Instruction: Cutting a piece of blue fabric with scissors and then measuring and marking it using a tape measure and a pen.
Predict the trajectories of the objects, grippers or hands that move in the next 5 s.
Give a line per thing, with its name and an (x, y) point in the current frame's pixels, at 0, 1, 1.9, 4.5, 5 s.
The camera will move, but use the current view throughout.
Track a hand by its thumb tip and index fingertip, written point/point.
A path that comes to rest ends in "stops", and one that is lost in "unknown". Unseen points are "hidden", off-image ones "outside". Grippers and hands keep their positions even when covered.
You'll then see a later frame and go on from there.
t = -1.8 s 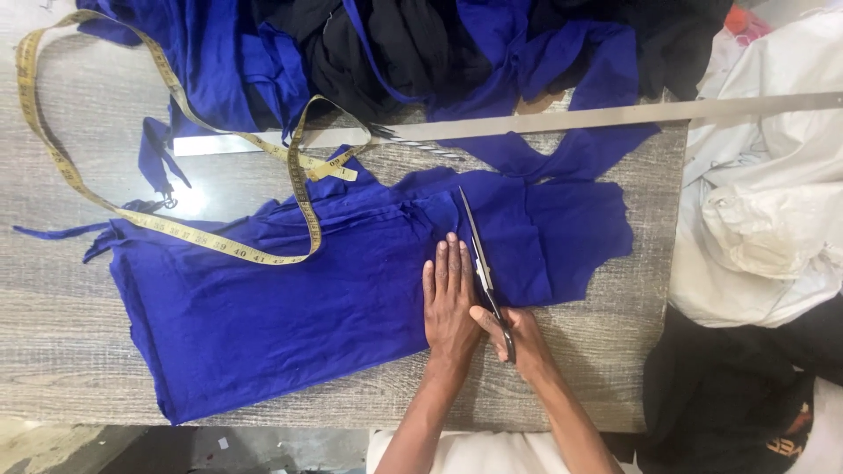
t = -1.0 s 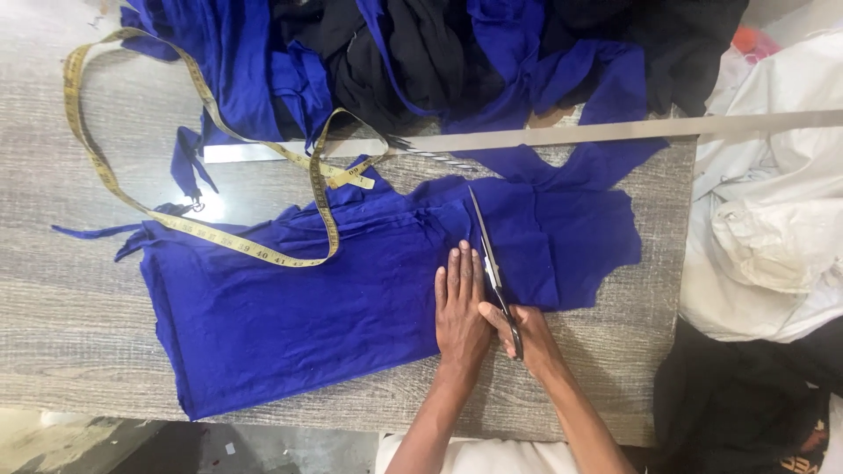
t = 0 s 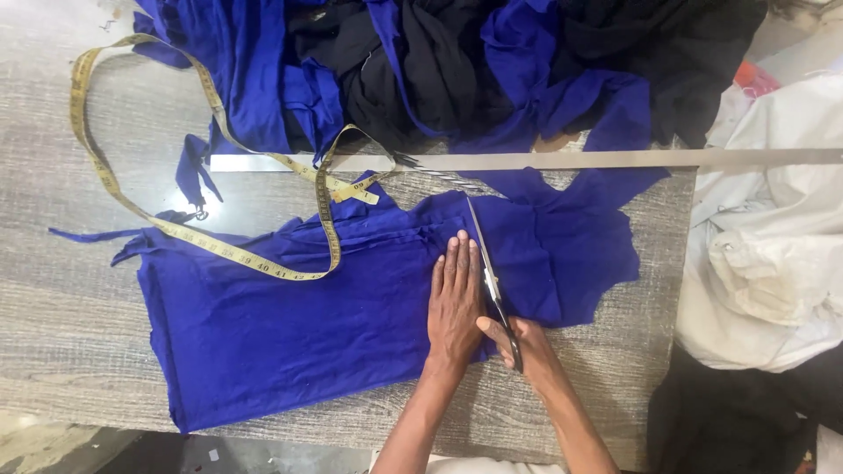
scissors: (493, 287) (496, 279) (496, 265) (575, 306) (575, 306)
left hand: (480, 286)/(475, 244) (476, 287)/(474, 245) (478, 290)/(475, 246) (396, 323)/(375, 289) (382, 335)/(346, 302)
right hand: (478, 323)/(506, 343) (481, 315)/(512, 337) (483, 298)/(502, 320) unknown

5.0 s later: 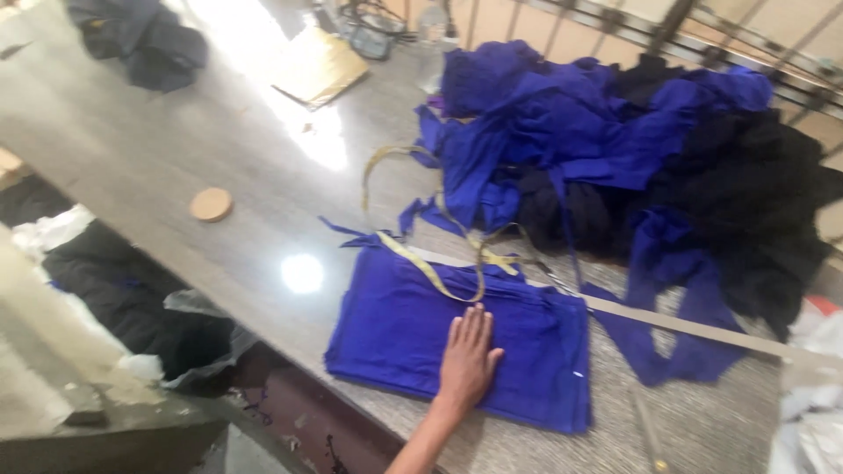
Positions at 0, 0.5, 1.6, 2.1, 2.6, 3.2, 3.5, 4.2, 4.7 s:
yellow tape measure: (415, 261) (415, 261) (405, 290) (450, 374) (431, 353) (455, 366) (500, 396) (514, 317) (508, 288)
left hand: (502, 350)/(489, 313) (400, 336)/(379, 303) (340, 220)/(339, 224) (292, 298)/(291, 309) (347, 336)/(358, 313) (382, 415)/(396, 407) (377, 378)/(398, 371) (388, 280)/(390, 250) (403, 296)/(398, 257)

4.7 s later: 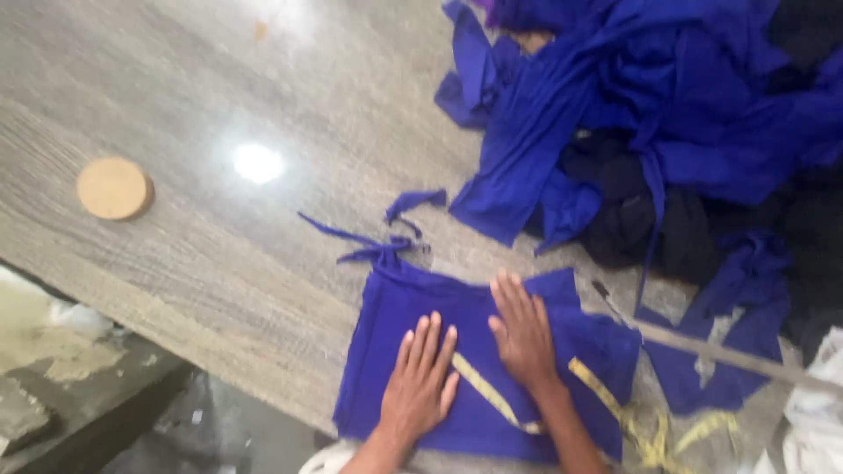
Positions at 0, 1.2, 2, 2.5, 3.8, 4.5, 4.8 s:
yellow tape measure: (632, 435) (576, 414) (559, 386) (574, 389) (538, 370) (524, 356) (523, 351)
black and white striped pen: (614, 305) (614, 305) (614, 305) (614, 305) (624, 297) (588, 350) (469, 310)
left hand: (457, 376)/(454, 330) (399, 355)/(399, 323) (419, 326)/(400, 293) (429, 326)/(413, 293) (432, 333)/(416, 301) (426, 326)/(410, 296) (425, 321)/(411, 294)
right hand: (490, 322)/(491, 286) (417, 297)/(418, 304) (414, 291)/(414, 292) (440, 303)/(444, 308) (623, 306)/(632, 300) (583, 327)/(556, 337) (422, 294)/(427, 288)

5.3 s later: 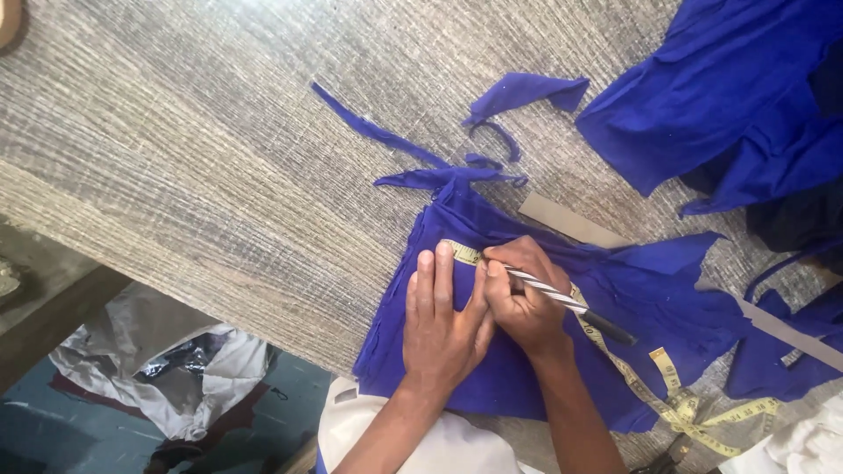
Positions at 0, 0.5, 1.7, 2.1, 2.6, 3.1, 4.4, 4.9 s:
yellow tape measure: (619, 369) (645, 373) (654, 404) (666, 408) (675, 409) (676, 408) (658, 392) (677, 421)
black and white striped pen: (558, 298) (574, 286) (580, 349) (598, 345) (609, 341) (605, 337) (624, 303) (636, 372)
left hand: (495, 307)/(488, 264) (504, 309)/(495, 263) (517, 325)/(513, 287) (539, 323)/(532, 282) (540, 319)/(537, 280) (538, 318)/(537, 279) (536, 316)/(534, 275) (538, 320)/(539, 282)
right hand: (491, 257)/(487, 254) (498, 252)/(493, 246) (553, 309)/(552, 293) (566, 301)/(568, 287) (568, 299)/(570, 284) (567, 300)/(568, 281) (541, 259)/(535, 265) (575, 304)/(578, 294)

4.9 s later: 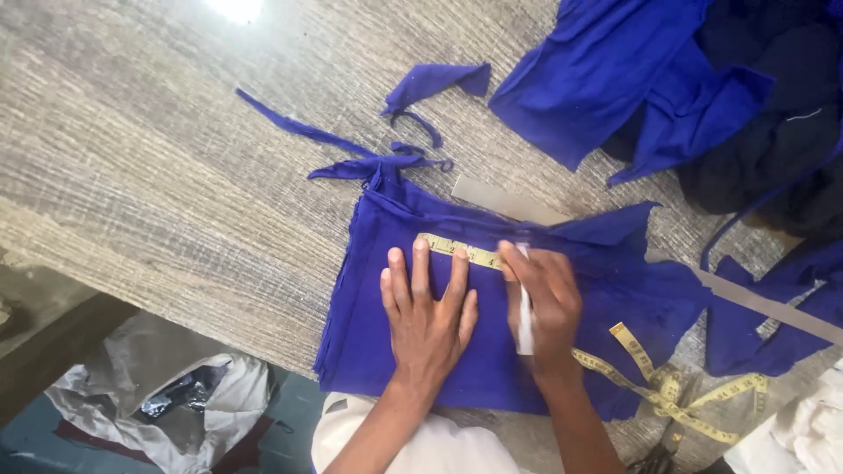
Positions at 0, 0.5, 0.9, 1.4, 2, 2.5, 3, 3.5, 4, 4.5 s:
yellow tape measure: (601, 367) (643, 361) (648, 354) (647, 347) (666, 365) (636, 368) (636, 366) (639, 377) (656, 355) (667, 357)
black and white striped pen: (524, 305) (544, 310) (550, 309) (555, 311) (628, 335) (565, 265) (560, 262) (552, 264) (566, 318) (582, 314)
left hand: (473, 290)/(465, 251) (504, 298)/(500, 263) (507, 297)/(504, 260) (512, 296)/(505, 258) (508, 291)/(496, 256) (512, 291)/(501, 255) (510, 289)/(502, 252) (510, 293)/(502, 255) (524, 303)/(527, 270) (542, 304)/(540, 269)
right hand: (496, 265)/(496, 254) (550, 285)/(544, 276) (561, 284)/(548, 276) (571, 286)/(552, 279) (596, 301)/(582, 281) (504, 240)/(504, 247) (500, 235)/(501, 239) (490, 237)/(496, 242) (550, 290)/(564, 272) (566, 287)/(572, 271)

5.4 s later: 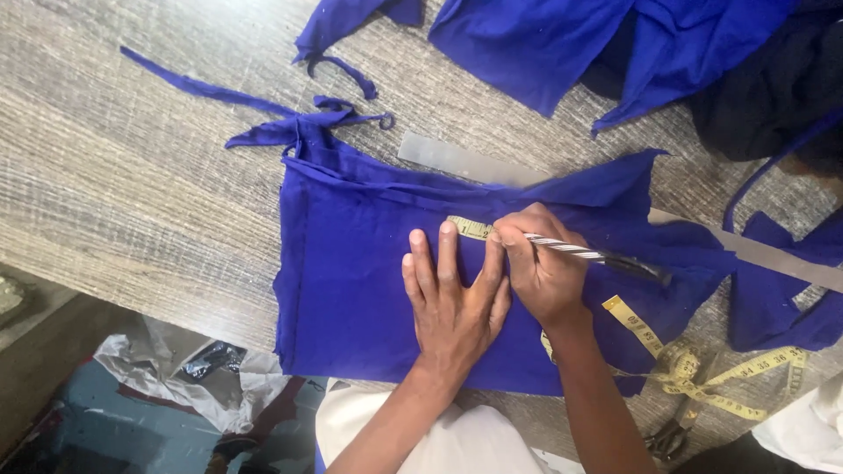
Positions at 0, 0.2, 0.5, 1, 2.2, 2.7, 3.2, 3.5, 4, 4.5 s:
yellow tape measure: (645, 375) (648, 373) (662, 385) (662, 359) (694, 274) (699, 276) (717, 293) (724, 300) (715, 299) (711, 301)
black and white striped pen: (577, 252) (562, 254) (558, 254) (576, 315) (695, 308) (722, 303) (805, 385) (631, 269) (623, 269) (616, 270)
left hand: (509, 279)/(501, 235) (511, 279)/(500, 237) (512, 279)/(498, 238) (519, 287)/(519, 251) (546, 288)/(542, 250) (544, 288)/(539, 250) (549, 289)/(542, 249) stops
right hand: (504, 221)/(498, 227) (491, 225)/(491, 225) (491, 223)/(490, 223) (551, 275)/(562, 256) (745, 289)/(732, 269) (760, 301)/(757, 273) (737, 331)/(710, 304) (567, 240)/(559, 246) (558, 238)/(550, 243) (554, 237)/(549, 239)

